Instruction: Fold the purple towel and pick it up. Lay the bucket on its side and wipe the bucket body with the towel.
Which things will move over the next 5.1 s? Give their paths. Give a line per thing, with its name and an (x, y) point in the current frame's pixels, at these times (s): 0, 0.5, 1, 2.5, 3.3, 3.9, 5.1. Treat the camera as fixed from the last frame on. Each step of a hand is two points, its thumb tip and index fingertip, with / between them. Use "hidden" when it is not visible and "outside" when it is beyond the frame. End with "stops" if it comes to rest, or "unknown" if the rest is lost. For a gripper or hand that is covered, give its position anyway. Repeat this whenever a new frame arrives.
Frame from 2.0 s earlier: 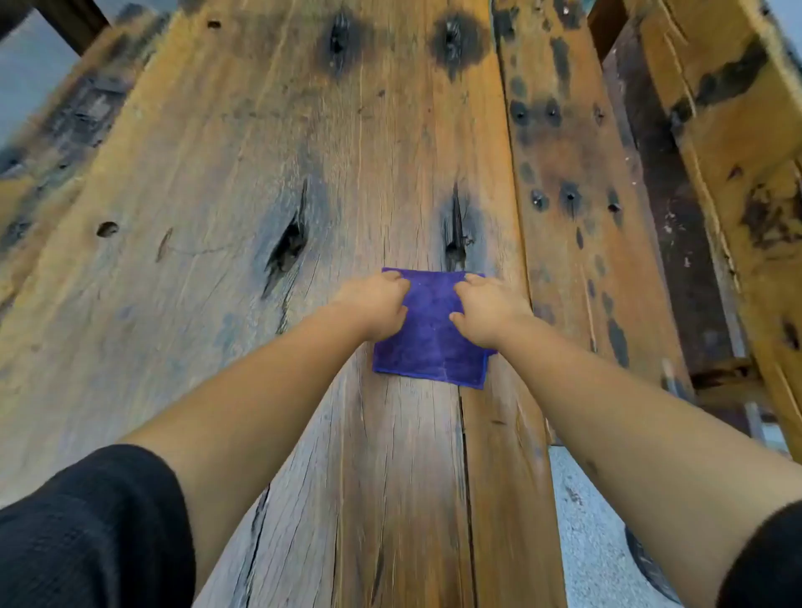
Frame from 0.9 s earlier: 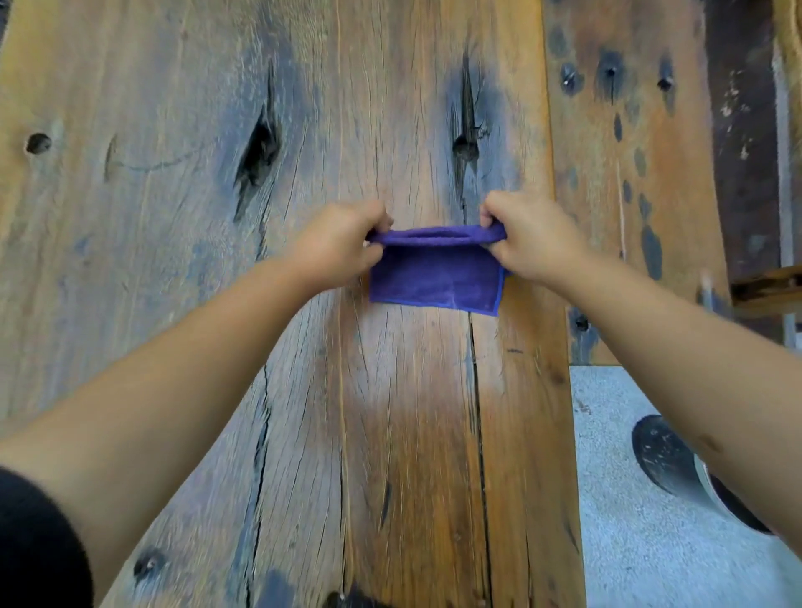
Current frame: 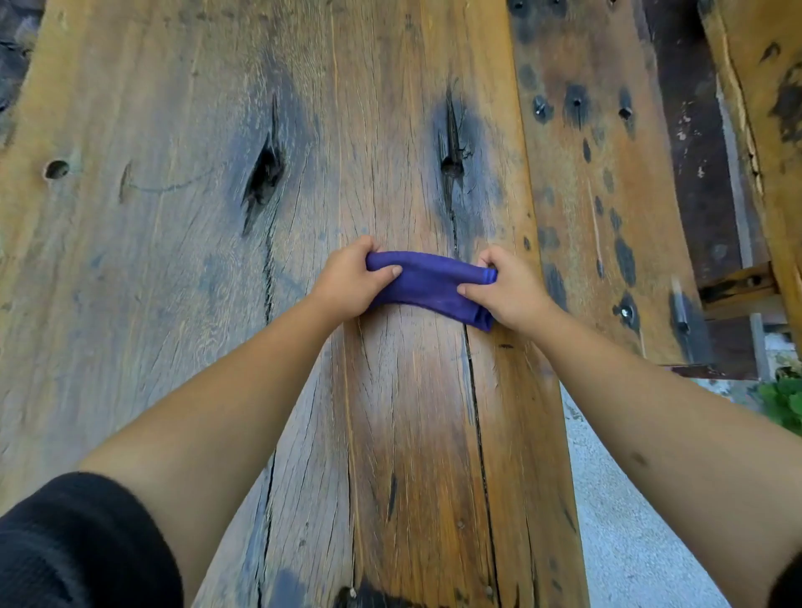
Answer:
purple towel: (431, 285) (568, 373) outside outside (798, 509) (757, 504) outside
black bucket with metal rim: (657, 449) (657, 449) (657, 449) (657, 449) (657, 449) (657, 449) (688, 453)
left hand: (394, 267)/(374, 269) (519, 323)/(507, 318) outside outside (786, 478)/outside (752, 474)/(766, 472) (667, 413)/(673, 421)
right hand: (461, 289)/(483, 280) (628, 379)/(653, 354) outside outside (797, 526)/outside (764, 506)/(761, 507) outside

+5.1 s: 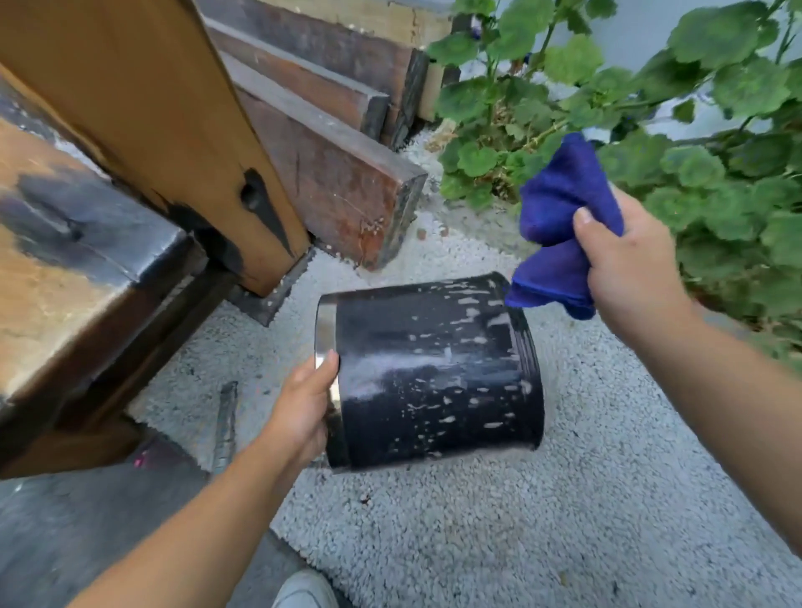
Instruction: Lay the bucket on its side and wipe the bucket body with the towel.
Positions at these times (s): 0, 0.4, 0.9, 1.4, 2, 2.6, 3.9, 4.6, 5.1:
purple towel: (564, 228) (459, 264) (399, 331) (454, 324) (402, 342) (447, 331) (495, 309) (506, 330) (347, 297)
black bucket with metal rim: (430, 372) (407, 383) (402, 387) (408, 384) (404, 384) (402, 383) (405, 348) (412, 326) (414, 334)
left hand: (338, 354)/(362, 353) (329, 359)/(284, 326) (361, 377)/(334, 339) (354, 369)/(332, 332) (348, 367)/(330, 326) (344, 361)/(335, 324) (324, 338)/(302, 305) (358, 304)/(327, 264) (344, 328)/(345, 290)
right hand: (579, 213)/(569, 179) (472, 263)/(460, 225) (377, 365)/(370, 329) (431, 339)/(436, 318) (385, 369)/(387, 335) (412, 336)/(424, 308) (492, 302)/(518, 265) (500, 337)/(516, 302) (351, 326)/(373, 272)

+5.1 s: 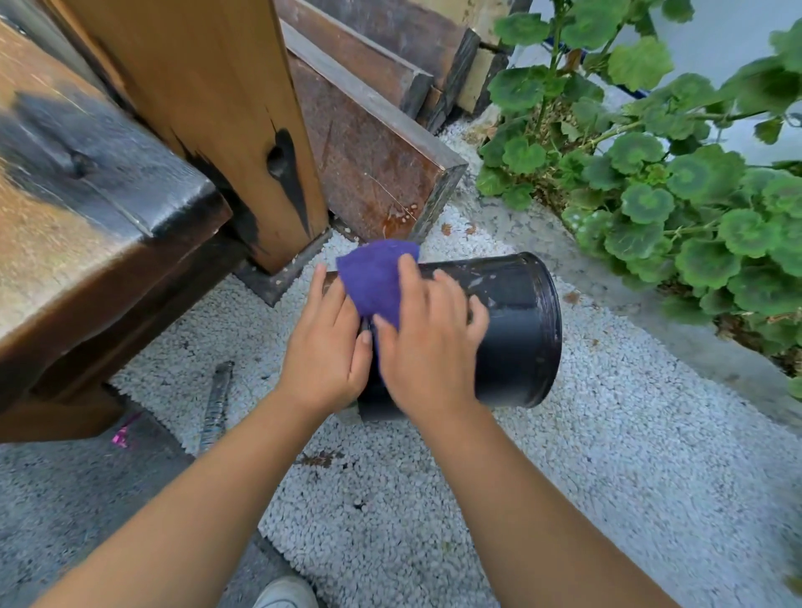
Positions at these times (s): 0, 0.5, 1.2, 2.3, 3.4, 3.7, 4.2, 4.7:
purple towel: (380, 286) (458, 316) (378, 333) (547, 374) (367, 389) (445, 392) (527, 402) (529, 412)
black bucket with metal rim: (449, 336) (442, 342) (451, 343) (446, 372) (455, 386) (451, 386) (440, 387) (443, 389)
left hand: (371, 320)/(375, 277) (381, 343)/(355, 293) (390, 357)/(368, 307) (370, 336)/(327, 304) (376, 401)/(360, 348) (372, 400)/(356, 358) (382, 408)/(358, 359) (402, 420)/(369, 385)
right hand: (380, 319)/(412, 261) (455, 325)/(463, 288) (376, 356)/(374, 329) (588, 334)/(589, 338) (361, 409)/(352, 365) (446, 378)/(447, 337) (551, 363)/(554, 329) (549, 377)/(564, 343)

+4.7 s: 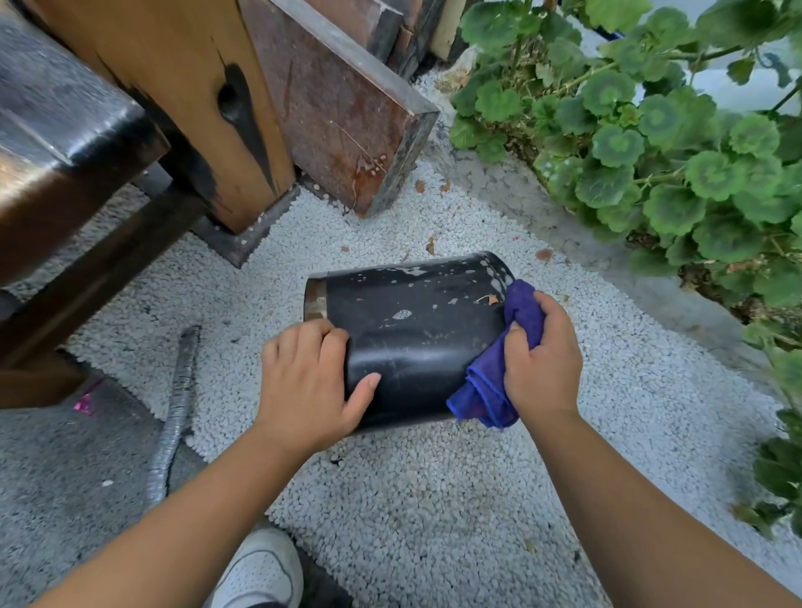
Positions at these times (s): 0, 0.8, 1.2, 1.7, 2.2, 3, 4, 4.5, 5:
purple towel: (499, 361) (391, 385) (482, 364) (359, 384) (490, 359) (470, 359) (492, 328) (495, 345) (485, 317)
black bucket with metal rim: (414, 341) (421, 356) (418, 359) (424, 368) (421, 371) (420, 370) (407, 312) (412, 322) (403, 332)
left hand: (372, 372)/(338, 339) (362, 401)/(320, 336) (358, 364)/(318, 313) (356, 391)/(317, 328) (358, 391)/(328, 333) (358, 388)/(328, 336) (326, 308)/(297, 261) (345, 265)/(318, 237) (348, 311)/(308, 259)
right hand: (518, 325)/(533, 293) (376, 345)/(384, 304) (475, 309)/(489, 281) (325, 338)/(323, 301) (486, 295)/(494, 286) (460, 300)/(465, 276) (503, 289)/(541, 251) (505, 324)/(542, 279) (485, 280)/(518, 229)

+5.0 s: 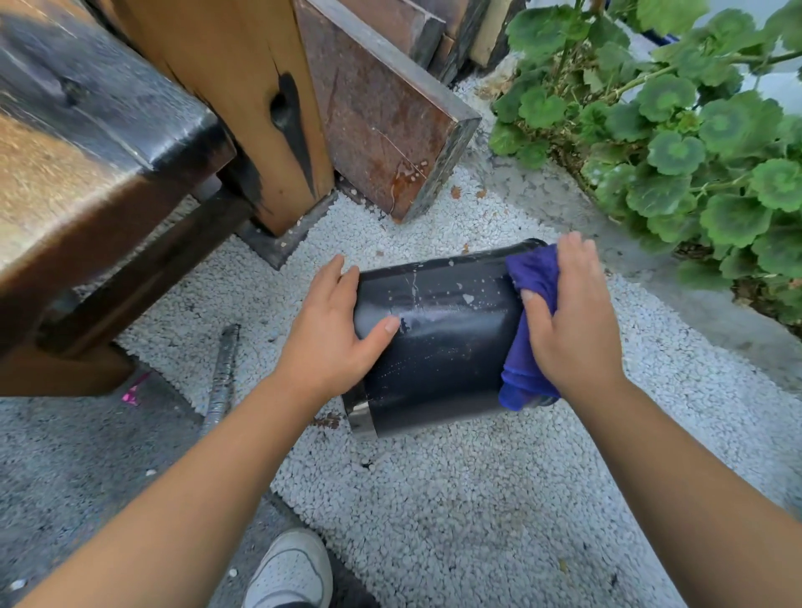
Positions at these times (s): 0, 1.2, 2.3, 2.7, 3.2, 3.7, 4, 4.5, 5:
purple towel: (529, 326) (498, 338) (537, 350) (480, 326) (375, 350) (487, 359) (361, 372) (515, 373) (527, 374)
black bucket with metal rim: (445, 338) (442, 331) (440, 313) (438, 322) (450, 324) (445, 340) (453, 350) (446, 351) (439, 351)
left hand: (392, 316)/(351, 263) (377, 335)/(326, 274) (350, 250)/(335, 224) (347, 279)/(326, 245) (332, 293)/(326, 259) (352, 324)/(328, 278) (359, 359)/(330, 303) (365, 358)/(329, 303) (364, 296)/(316, 278)
right hand: (530, 288)/(567, 237) (513, 296)/(533, 258) (582, 310)/(581, 304) (473, 304)/(499, 260) (357, 340)/(376, 294) (494, 318)/(514, 288) (347, 366)/(366, 321) (511, 324)/(535, 293) (547, 312)/(569, 289)

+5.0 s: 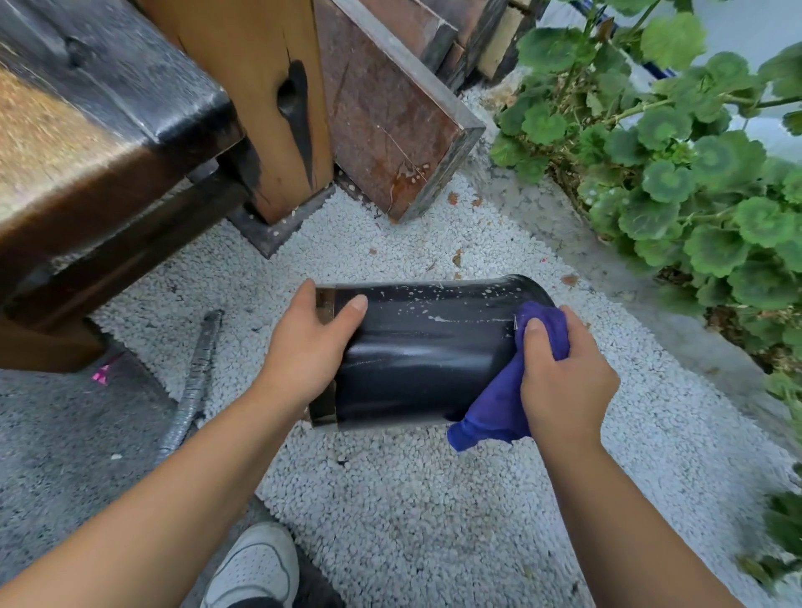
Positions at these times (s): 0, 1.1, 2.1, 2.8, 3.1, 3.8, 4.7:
purple towel: (511, 382) (408, 358) (391, 389) (472, 395) (521, 394) (502, 313) (418, 306)
black bucket with metal rim: (429, 353) (433, 321) (431, 333) (428, 332) (427, 332) (425, 336) (426, 340)
left hand: (358, 293)/(310, 270) (356, 337)/(339, 296) (361, 347)/(341, 304) (366, 352)/(336, 297) (367, 351)/(337, 297) (354, 316)/(358, 291) (343, 313)/(345, 280)
right hand: (536, 323)/(558, 303) (381, 350)/(436, 300) (357, 370)/(398, 321) (488, 353)/(537, 359) (580, 338)/(599, 354) (491, 312)/(498, 270) (425, 327)/(405, 270)

